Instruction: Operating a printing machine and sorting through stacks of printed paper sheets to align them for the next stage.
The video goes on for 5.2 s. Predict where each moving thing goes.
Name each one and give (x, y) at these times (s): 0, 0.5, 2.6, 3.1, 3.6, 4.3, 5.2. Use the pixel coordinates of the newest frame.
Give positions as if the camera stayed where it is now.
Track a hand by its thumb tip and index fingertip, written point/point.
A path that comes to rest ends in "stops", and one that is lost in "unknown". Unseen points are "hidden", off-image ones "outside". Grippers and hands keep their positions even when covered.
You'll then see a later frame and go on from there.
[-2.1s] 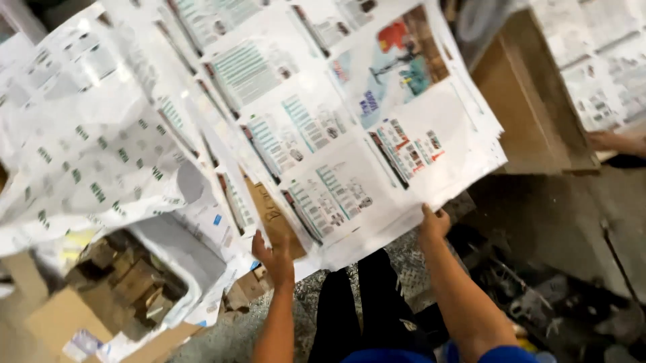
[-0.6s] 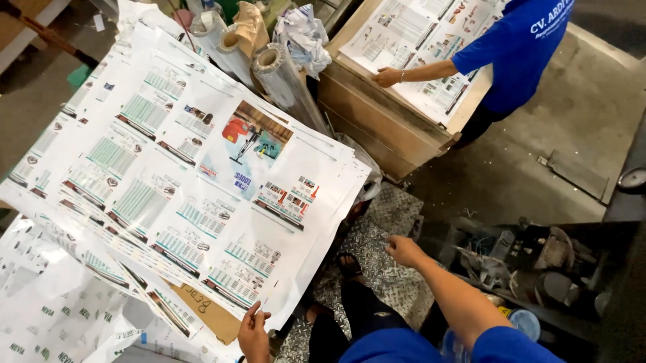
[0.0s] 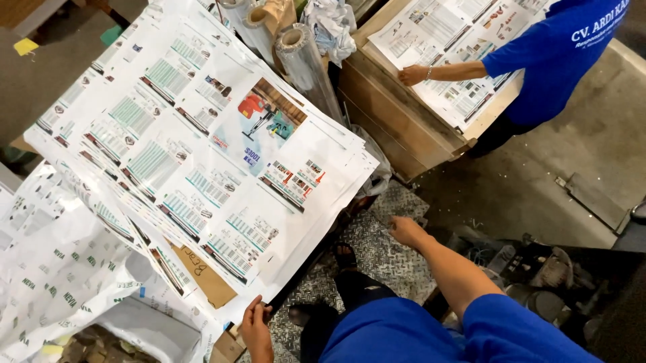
bunch of printed tool catalogue sheets: (459, 45) (459, 45) (348, 337) outside outside outside outside
left hand: (258, 306)/(261, 296) outside/(259, 347) outside outside outside outside outside
right hand: (390, 231)/(391, 221) (378, 265)/(376, 255) (332, 210)/(322, 178) unknown

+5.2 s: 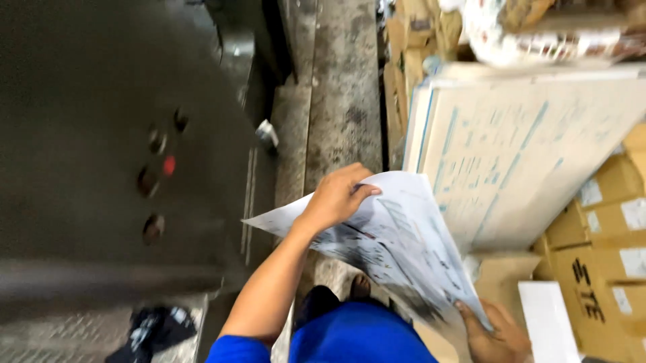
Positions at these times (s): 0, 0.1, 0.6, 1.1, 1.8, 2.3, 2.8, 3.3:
bunch of printed tool catalogue sheets: (389, 247) (388, 200) (367, 54) outside outside outside outside outside
left hand: (376, 190)/(370, 184) (376, 143)/(370, 139) outside outside outside outside outside outside
right hand: (461, 307)/(471, 298) (453, 266)/(460, 259) (407, 121)/(412, 121) (402, 47)/(408, 46) outside outside outside outside

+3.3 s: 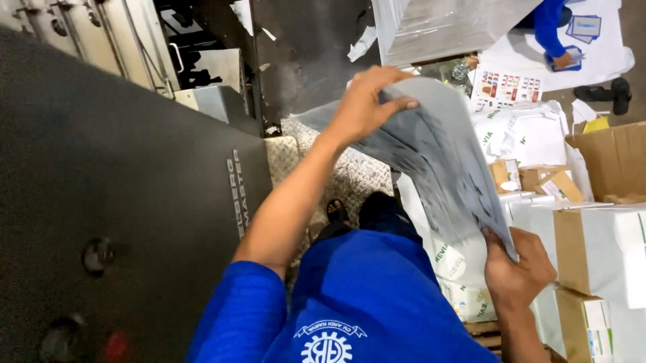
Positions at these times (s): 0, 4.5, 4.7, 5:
bunch of printed tool catalogue sheets: (429, 161) outside outside outside
left hand: (412, 105)/(409, 86) outside outside outside

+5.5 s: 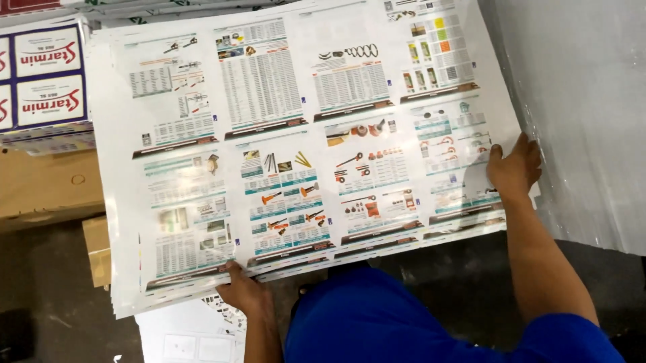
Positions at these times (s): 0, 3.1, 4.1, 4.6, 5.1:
left hand: (230, 262)/(226, 263) outside outside outside outside
right hand: (496, 148)/(525, 134) outside outside outside outside

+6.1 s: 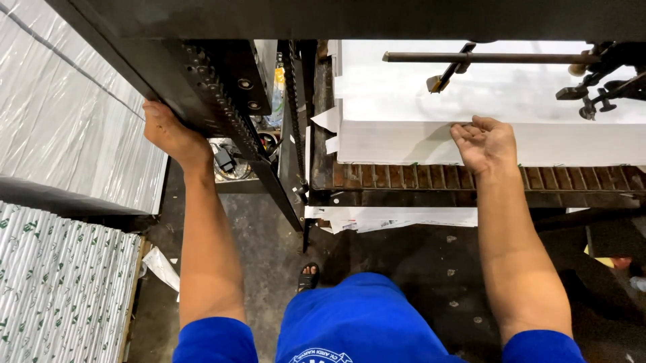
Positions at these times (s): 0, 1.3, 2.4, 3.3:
bunch of blank white sheets: (485, 86) (506, 94) (508, 87) (501, 79)
small white paper slip: (326, 120) (326, 120) (326, 120) (357, 121)
left hand: (147, 108)/(173, 110) (345, 87)/(348, 83) (383, 87)/(331, 74) (343, 116)/(330, 98)
right hand: (478, 120)/(471, 123) (479, 127)/(466, 125) (492, 100)/(481, 102) (498, 82)/(490, 81)

